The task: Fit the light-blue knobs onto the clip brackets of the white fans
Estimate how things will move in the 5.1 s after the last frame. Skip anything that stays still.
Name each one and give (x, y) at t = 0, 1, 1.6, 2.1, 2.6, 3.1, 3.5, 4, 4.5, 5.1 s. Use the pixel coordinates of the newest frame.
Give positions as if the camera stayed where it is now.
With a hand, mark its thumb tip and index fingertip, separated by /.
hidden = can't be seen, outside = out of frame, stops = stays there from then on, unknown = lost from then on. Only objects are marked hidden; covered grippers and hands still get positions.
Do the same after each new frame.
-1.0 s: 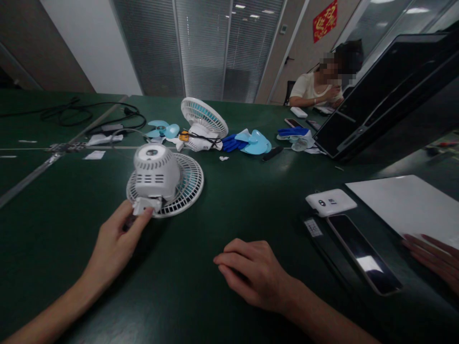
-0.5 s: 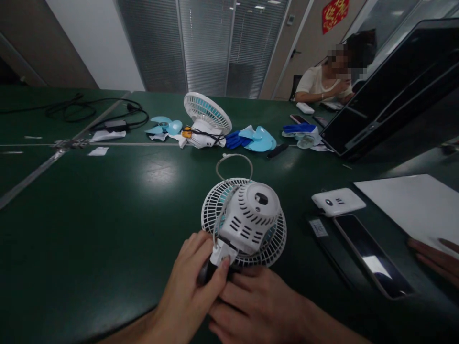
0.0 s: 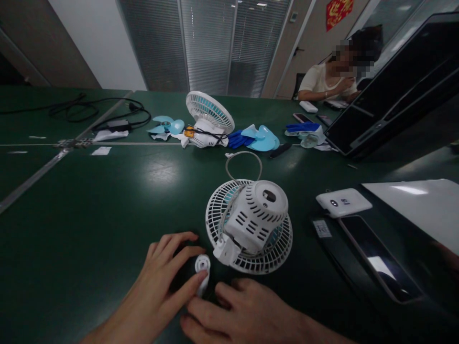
white clip bracket: (202, 272) (212, 273) (219, 267) (216, 265) (216, 264) (221, 272) stops
light-blue knob: hidden (251, 270) (242, 279) (236, 278) (245, 255) (235, 257) (237, 259) (235, 260) (238, 259) (240, 260)
left hand: (201, 269)/(206, 256) (228, 269)/(215, 261) (216, 284)/(219, 252) (212, 277)/(217, 248) (216, 278)/(219, 245) (209, 283)/(221, 248) (214, 280)/(222, 244) (212, 284)/(221, 243) (211, 283)/(221, 244) (210, 281)/(223, 247)
right hand: (203, 325)/(184, 322) (269, 274)/(267, 277) (262, 279)/(254, 284) (257, 281)/(246, 283) (260, 261)/(250, 260) (252, 266)/(240, 267) (260, 282)/(238, 272) (263, 280)/(238, 267) (255, 268)/(245, 265) (260, 279)/(238, 270)

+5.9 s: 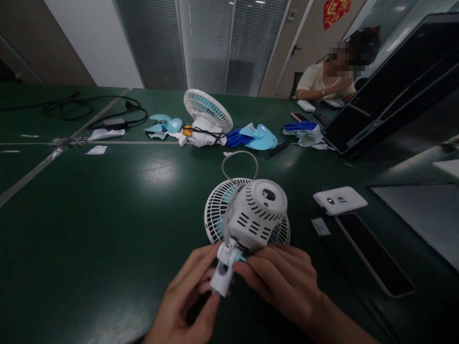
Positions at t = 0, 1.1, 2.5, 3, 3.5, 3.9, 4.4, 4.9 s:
white clip bracket: (223, 273) (216, 268) hidden hidden (216, 268) stops
left hand: (217, 289)/(225, 251) (221, 280)/(219, 248) unknown
right hand: (239, 266)/(245, 270) (256, 279)/(238, 267) (254, 269)/(240, 261) (249, 275)/(237, 266) (249, 274)/(239, 266) (257, 276)/(240, 270) stops

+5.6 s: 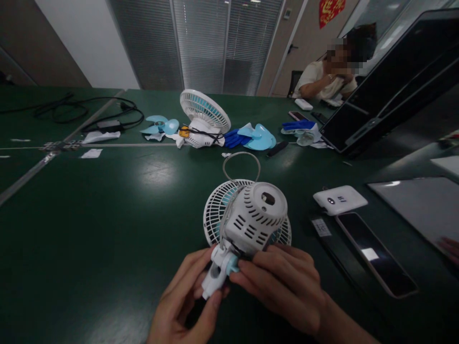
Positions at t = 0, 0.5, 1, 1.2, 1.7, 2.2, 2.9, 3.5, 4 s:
right hand: (241, 273)/(241, 267) (242, 276)/(241, 270) (243, 277)/(241, 270) (248, 276)/(243, 272) (249, 276)/(242, 272) (250, 277)/(241, 271) (256, 279)/(239, 269) (253, 287)/(232, 279) (247, 284)/(234, 273)

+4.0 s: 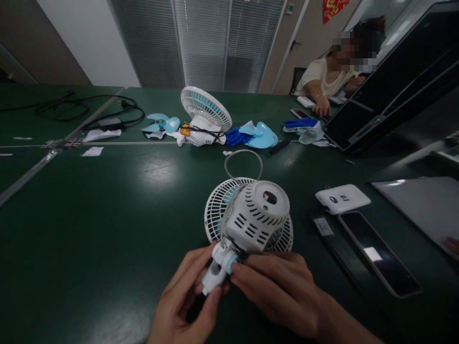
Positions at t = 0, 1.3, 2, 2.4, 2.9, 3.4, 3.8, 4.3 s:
right hand: (248, 282)/(235, 270) (244, 279)/(241, 267) (257, 278)/(240, 270) (257, 281)/(236, 274) (252, 288)/(234, 283) (247, 273)/(243, 268) (260, 269)/(244, 263) (252, 269)/(245, 264)

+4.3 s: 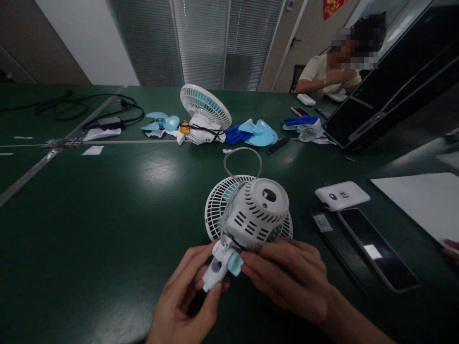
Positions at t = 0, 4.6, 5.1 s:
white fan head with grey cable: (251, 217) (96, 157) (198, 194)
white clip bracket: (216, 269) (83, 210) (117, 232)
light-blue knob: (235, 264) (99, 197) (187, 247)
left hand: (221, 281)/(224, 251) (94, 184)/(90, 182) (189, 232)/(187, 230)

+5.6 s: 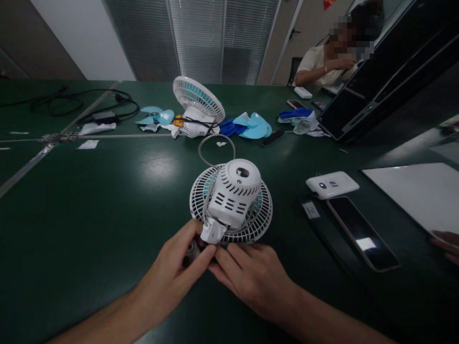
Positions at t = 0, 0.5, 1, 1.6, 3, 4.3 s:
white clip bracket: (150, 242) (192, 267) (197, 257) (203, 248) (211, 251) (211, 251)
light-blue knob: (194, 245) (208, 258) (245, 235) (235, 246) (223, 239) (224, 239)
left hand: (211, 244)/(215, 236) (193, 269)/(198, 254) (213, 254)/(197, 249) (203, 252)/(200, 233) (210, 262)/(210, 234) (213, 262)/(210, 236)
right hand: (214, 264)/(216, 256) (210, 264)/(206, 248) (244, 244)/(242, 228) (234, 251)/(228, 236) (242, 249)/(226, 245) (240, 249)/(228, 242)

